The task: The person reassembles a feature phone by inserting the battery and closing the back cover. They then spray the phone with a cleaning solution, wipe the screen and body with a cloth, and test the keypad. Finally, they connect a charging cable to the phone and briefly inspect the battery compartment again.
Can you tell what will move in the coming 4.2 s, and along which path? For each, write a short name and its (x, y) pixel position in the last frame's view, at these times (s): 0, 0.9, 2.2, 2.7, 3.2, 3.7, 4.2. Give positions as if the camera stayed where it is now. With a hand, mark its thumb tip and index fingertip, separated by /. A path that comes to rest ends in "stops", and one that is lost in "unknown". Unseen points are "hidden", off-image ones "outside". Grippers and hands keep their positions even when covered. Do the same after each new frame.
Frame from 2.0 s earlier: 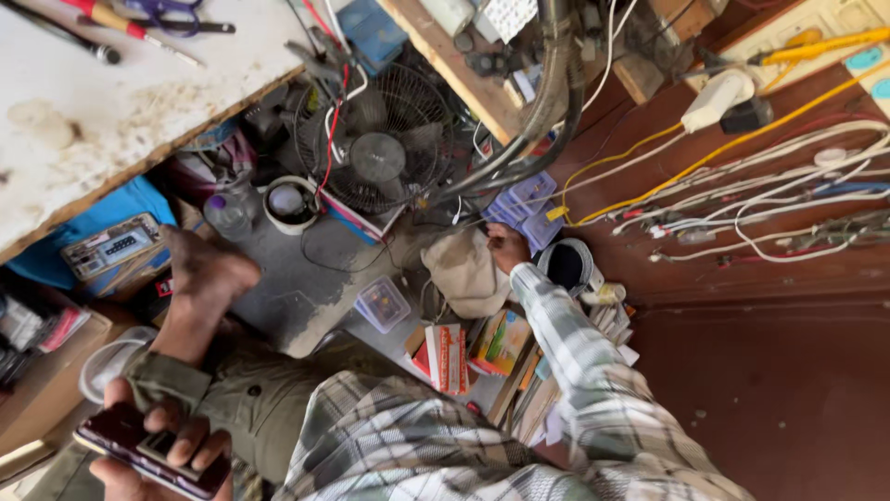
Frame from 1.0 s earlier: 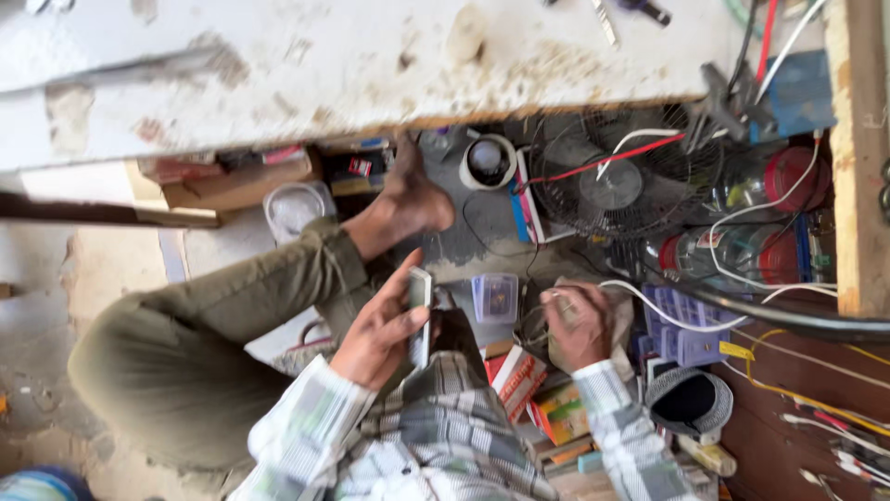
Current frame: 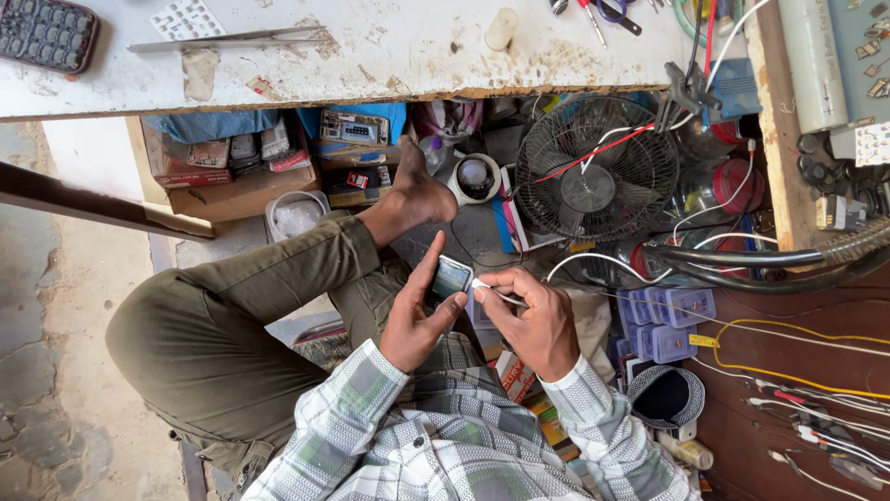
white charging cable: (612, 260) (590, 240) stops
left hand: (462, 299)/(441, 234) (457, 299)/(421, 237) (461, 304)/(445, 246) stops
right hand: (482, 292)/(485, 282) (479, 288)/(486, 263) (491, 287)/(497, 270) stops

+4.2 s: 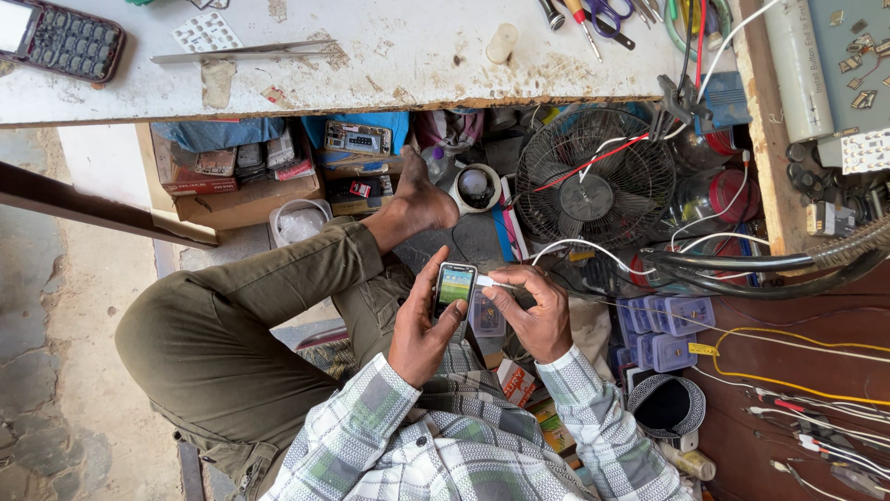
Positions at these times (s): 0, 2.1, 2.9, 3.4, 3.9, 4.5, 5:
maroon and silver feature phone: (452, 296) (450, 280) (432, 271) (434, 274) (437, 278) (439, 274) (446, 270)
white charging cable: (595, 246) (603, 215) (585, 202) (584, 204) (589, 213) (600, 219) (603, 219)
left hand: (461, 305)/(446, 250) (448, 300)/(424, 227) (434, 289)/(411, 225) (434, 291)/(412, 225) (452, 290)/(416, 223) (460, 289)/(422, 220) (465, 286)/(428, 218)

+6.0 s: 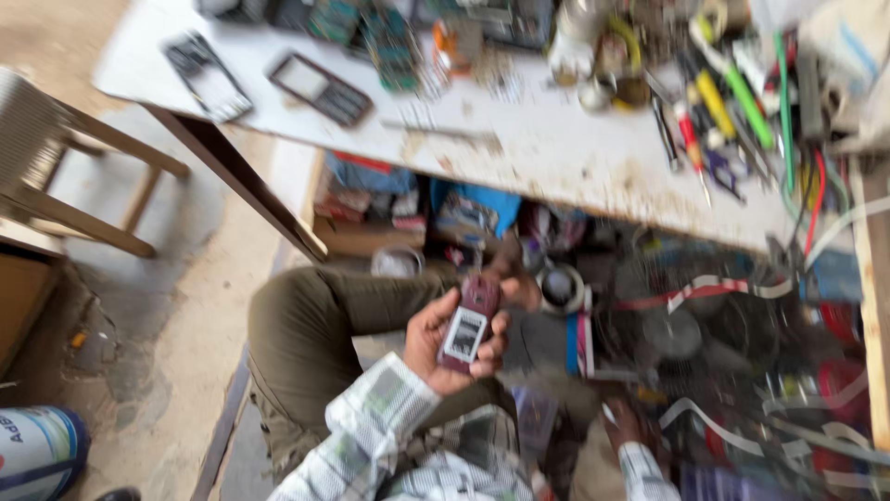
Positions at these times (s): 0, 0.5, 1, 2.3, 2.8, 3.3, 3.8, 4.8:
maroon and silver feature phone: (469, 324) (438, 313) (425, 291) (436, 272) (403, 246) (384, 242) stops
white charging cable: (695, 412) (679, 414) (650, 417) hidden hidden hidden hidden hidden
black and silver phone battery: (464, 335) (440, 322) (436, 298) hidden (551, 150) (560, 162) stops
left hand: (452, 291)/(510, 287) (412, 281)/(462, 261) (393, 262)/(437, 241) (400, 248)/(427, 215) (367, 221)/(400, 196) (372, 200)/(392, 182) stops
right hand: (578, 387)/(599, 370) (531, 336)/(545, 326) (451, 316)/(458, 298) (484, 256)/(468, 244) (557, 173)/(557, 161) (557, 8)/outside (524, 25)/outside outside

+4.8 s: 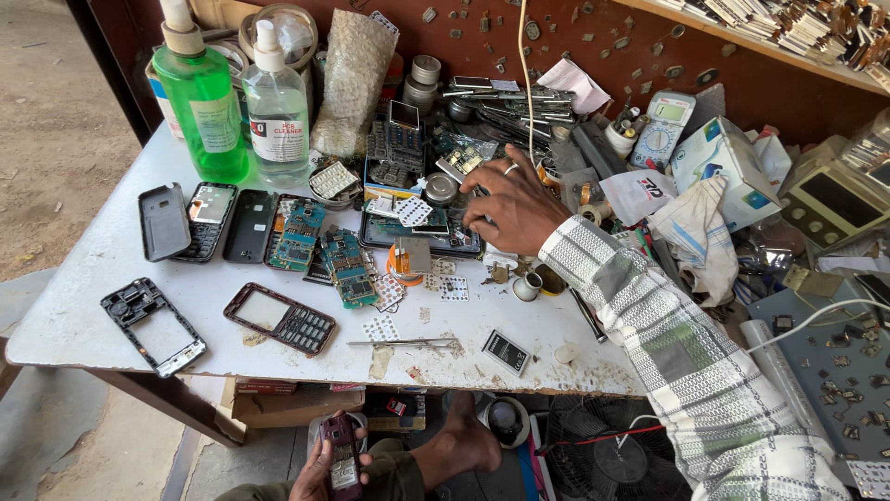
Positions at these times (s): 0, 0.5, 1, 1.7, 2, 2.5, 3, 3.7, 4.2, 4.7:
maroon and silver feature phone: (341, 456) (341, 458) (341, 457) (342, 456) (343, 456) (343, 456) (342, 455) outside outside outside
left hand: (329, 417)/(345, 384) (331, 419)/(344, 386) (330, 419)/(342, 386) (331, 419)/(344, 386) (331, 420)/(345, 384) (331, 421)/(343, 385) (330, 420)/(344, 383) (284, 486)/(340, 422) outside/(376, 493) outside/(381, 487)
right hand: (467, 226)/(467, 229) (469, 248)/(466, 244) (450, 238)/(458, 241) (456, 249)/(463, 240) (459, 238)/(467, 239) (462, 250)/(468, 243) (464, 245)/(462, 240) (497, 403)/(500, 385) outside outside

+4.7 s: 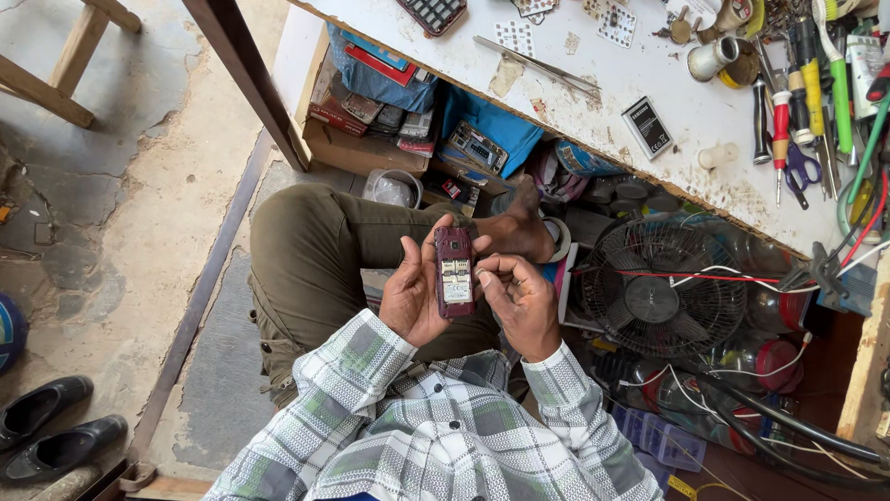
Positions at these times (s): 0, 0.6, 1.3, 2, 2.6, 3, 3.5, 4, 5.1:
maroon and silver feature phone: (455, 271) (466, 274) (469, 283) (476, 281) stops
left hand: (402, 227)/(456, 202) (421, 236)/(465, 209) (430, 250)/(478, 229) (433, 248)/(482, 224) (442, 247)/(487, 222) (439, 248)/(485, 220) (436, 249)/(481, 225) (447, 251)/(490, 227) (478, 274)/(486, 220)
right hand: (483, 274)/(480, 265) (479, 284)/(479, 274) (479, 294)/(501, 268) (481, 278)/(503, 260) (485, 276)/(511, 269) (481, 275)/(509, 269) (477, 279)/(495, 278) (489, 289)/(490, 276) (487, 293)/(502, 272)

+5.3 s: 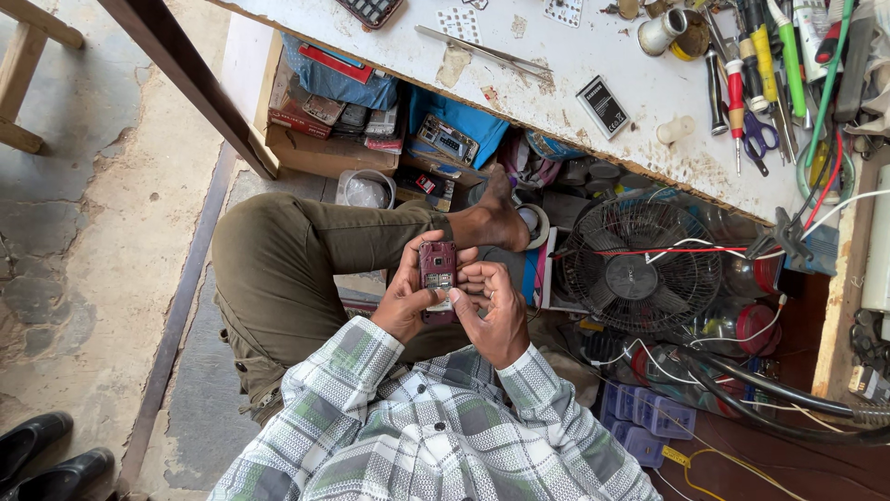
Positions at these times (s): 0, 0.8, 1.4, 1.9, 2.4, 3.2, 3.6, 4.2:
maroon and silver feature phone: (438, 281) (445, 278) (432, 268) (434, 269) (434, 264) (445, 251) (431, 258) (423, 253)
black and silver phone battery: (604, 107) (604, 107) (603, 144) (486, 270) (439, 273) hidden hidden hidden
left hand: (451, 291)/(447, 214) (465, 283)/(456, 215) (445, 273)/(427, 198) (453, 274)/(437, 201) (432, 289)/(420, 194) (438, 261)/(426, 197) (428, 262)/(397, 191) (428, 246)/(389, 172)
right hand: (453, 292)/(468, 269) (461, 282)/(481, 254) (608, 165)/(610, 155) (503, 274)/(495, 261) (450, 305)/(447, 288) (461, 272)/(453, 254) (440, 266)/(430, 258) (423, 247)/(419, 242)

